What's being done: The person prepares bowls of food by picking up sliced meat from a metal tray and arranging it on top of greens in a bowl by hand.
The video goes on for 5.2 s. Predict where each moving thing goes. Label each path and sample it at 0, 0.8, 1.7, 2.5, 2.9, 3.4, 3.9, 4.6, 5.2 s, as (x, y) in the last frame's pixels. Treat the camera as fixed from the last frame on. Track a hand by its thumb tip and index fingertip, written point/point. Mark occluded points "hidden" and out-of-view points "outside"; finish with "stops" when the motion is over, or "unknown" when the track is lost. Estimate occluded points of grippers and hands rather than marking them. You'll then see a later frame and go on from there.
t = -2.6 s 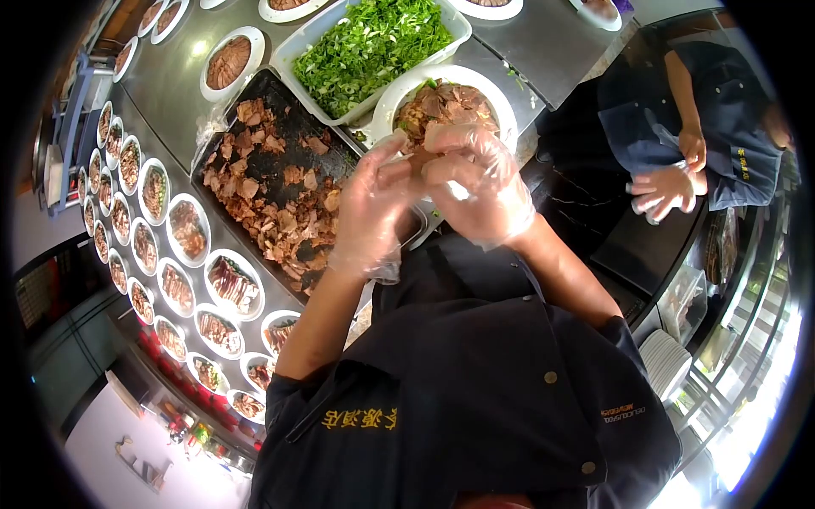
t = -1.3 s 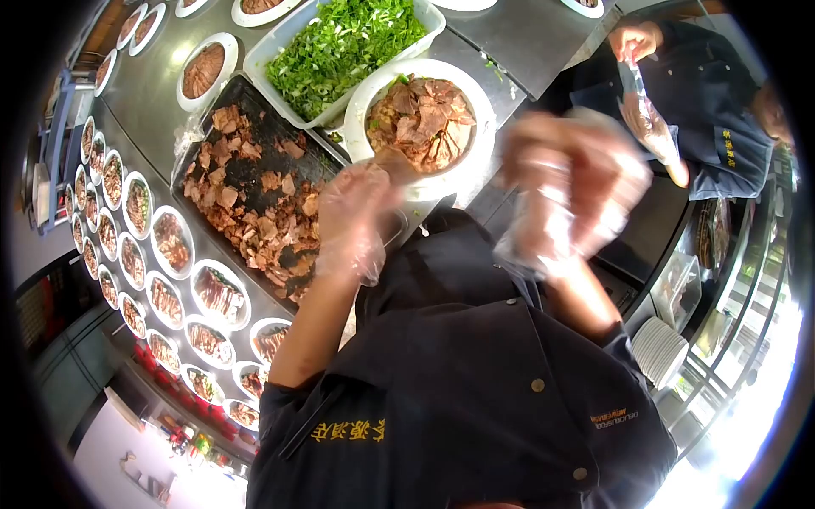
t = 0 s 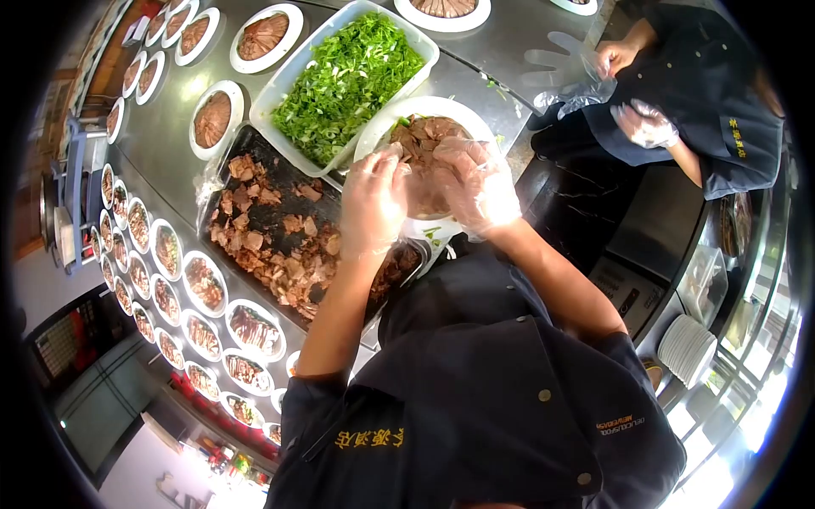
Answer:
thin brown meat slice: (427, 188) hidden (420, 170) hidden hidden hidden hidden hidden hidden
thin brown meat slice: hidden hidden hidden hidden hidden hidden hidden (437, 157) (421, 109)
left hand: (397, 168)/(396, 153) (405, 139)/(396, 121) (364, 146)/(375, 125) (392, 196)/(395, 183) (369, 219)/(366, 202) (312, 268)/(300, 251) (344, 275)/(343, 267) (440, 162)/(430, 148) (399, 122)/(410, 112)
right hand: (444, 172)/(441, 150) (425, 151)/(420, 134) (424, 131)/(420, 122) (415, 213)/(387, 165) (401, 204)/(381, 170) (386, 236)/(365, 214) (406, 243)/(386, 231) (449, 165)/(441, 149) (434, 102)/(432, 102)

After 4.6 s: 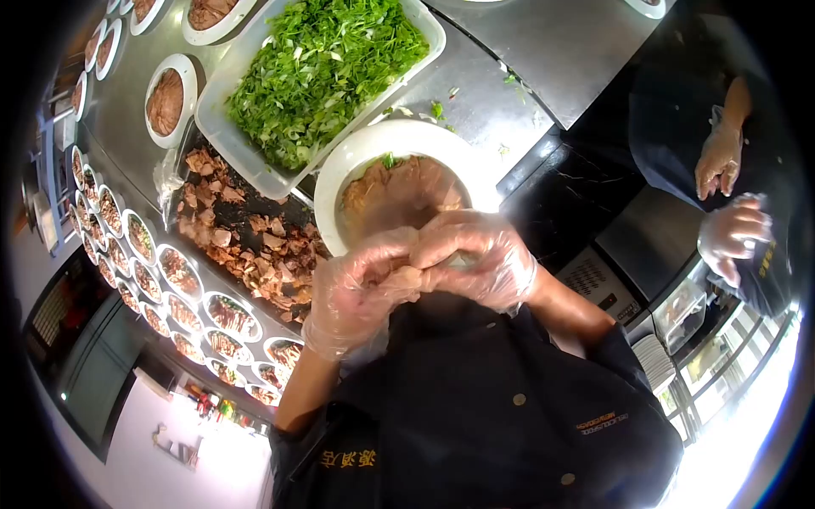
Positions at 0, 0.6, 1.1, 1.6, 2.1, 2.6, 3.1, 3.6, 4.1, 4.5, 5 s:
thin brown meat slice: (410, 263) (402, 156) (379, 164) (372, 173) (370, 174) (382, 171) hidden hidden hidden hidden hidden
left hand: (413, 275)/(404, 238) (369, 172)/(387, 152) (355, 178)/(375, 156) (351, 183)/(365, 165) (350, 181)/(359, 164) (357, 180)/(369, 161) (369, 230)/(355, 186) (338, 244)/(334, 205) (270, 266)/(266, 256) (258, 316)/(257, 312) (273, 311)/(279, 304)
right hand: (424, 275)/(415, 263) (422, 153)/(419, 150) (395, 160)/(393, 156) (394, 156)/(394, 153) (390, 152)/(392, 161) (411, 162)/(417, 160) (405, 218)/(388, 192) (373, 238)/(353, 216) (306, 308)/(289, 302) (266, 266)/(261, 261) (258, 303)/(253, 296)

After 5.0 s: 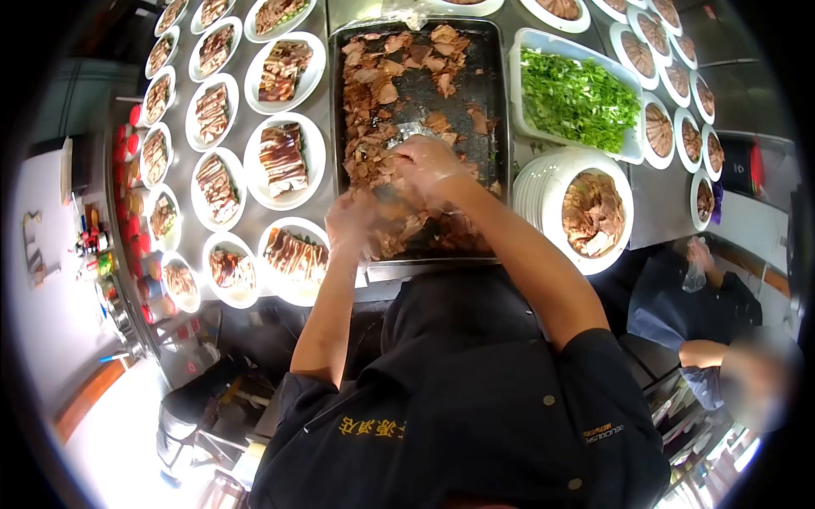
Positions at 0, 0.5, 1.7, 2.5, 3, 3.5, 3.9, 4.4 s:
thin brown meat slice: hidden (609, 217) (622, 228) hidden hidden hidden hidden hidden
left hand: (365, 193)/(358, 196) (570, 228)/(572, 211) (607, 206)/(624, 197) (605, 192)/(598, 174) (613, 188)/(593, 189) (617, 196)/(603, 189) (564, 262)/(558, 249) (482, 330)/(476, 317)
right hand: (400, 168)/(393, 159) (623, 235)/(633, 224) (621, 238)/(637, 223) (620, 198)/(614, 180) (631, 201)/(622, 185) (629, 203)/(621, 190) (598, 277)/(605, 253) (487, 324)/(486, 313)

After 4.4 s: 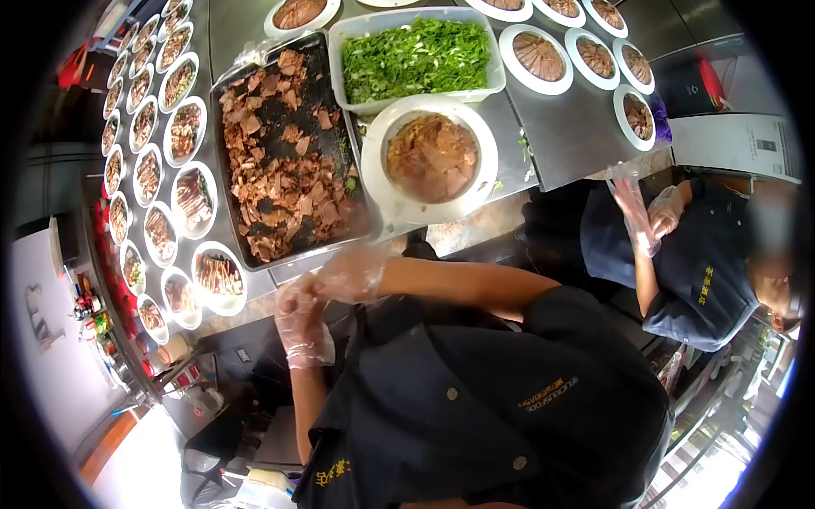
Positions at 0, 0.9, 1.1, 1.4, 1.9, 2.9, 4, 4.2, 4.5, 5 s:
ragged brown meat slice: hidden (432, 178) (442, 159) (440, 154) (453, 146) (441, 153) (464, 154) (465, 158) (476, 158) (475, 156)
left hand: (304, 294)/(309, 285) (423, 163)/(417, 157) (432, 154)/(418, 153) (425, 150)/(418, 154) (446, 153)/(435, 147) (429, 154)/(418, 146) (441, 141)/(423, 132) (443, 137)/(423, 132) (442, 136)/(427, 133) (426, 144)/(416, 136)
right hand: (324, 291)/(334, 284) (448, 177)/(439, 160) (458, 157)/(456, 136) (454, 154)/(448, 134) (458, 159)/(450, 142) (453, 152)/(453, 142) (464, 159)/(467, 150) (467, 163)/(469, 155) (476, 163)/(479, 156) (483, 166)/(485, 160)

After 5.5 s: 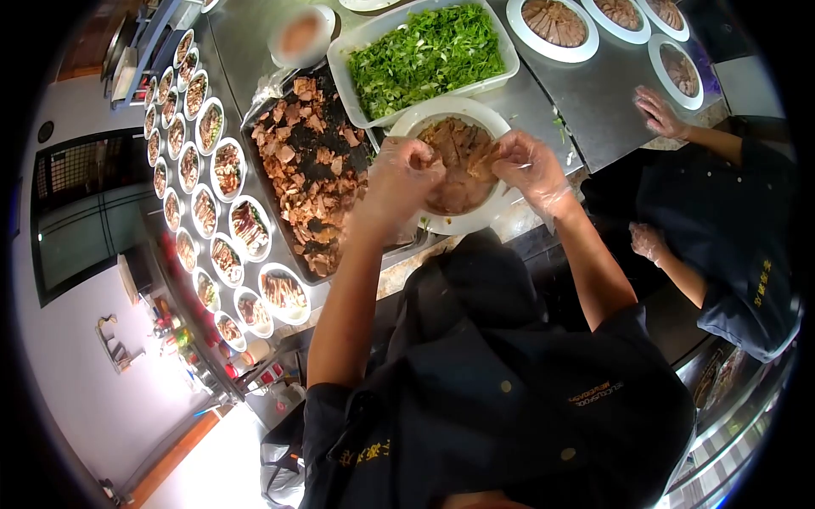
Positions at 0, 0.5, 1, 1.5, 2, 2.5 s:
ragged brown meat slice: (481, 160) (447, 167) (454, 162) (440, 163) hidden hidden
left hand: (439, 174)/(425, 154) (436, 179)/(424, 152) (440, 176)/(425, 160) (429, 180)/(410, 158) (422, 166)/(402, 147) (422, 136)/(422, 128)
right hand: (493, 168)/(498, 159) (460, 167)/(461, 163) (463, 152)/(468, 146) (457, 149)/(462, 128) (437, 148)/(435, 120) (439, 138)/(432, 127)

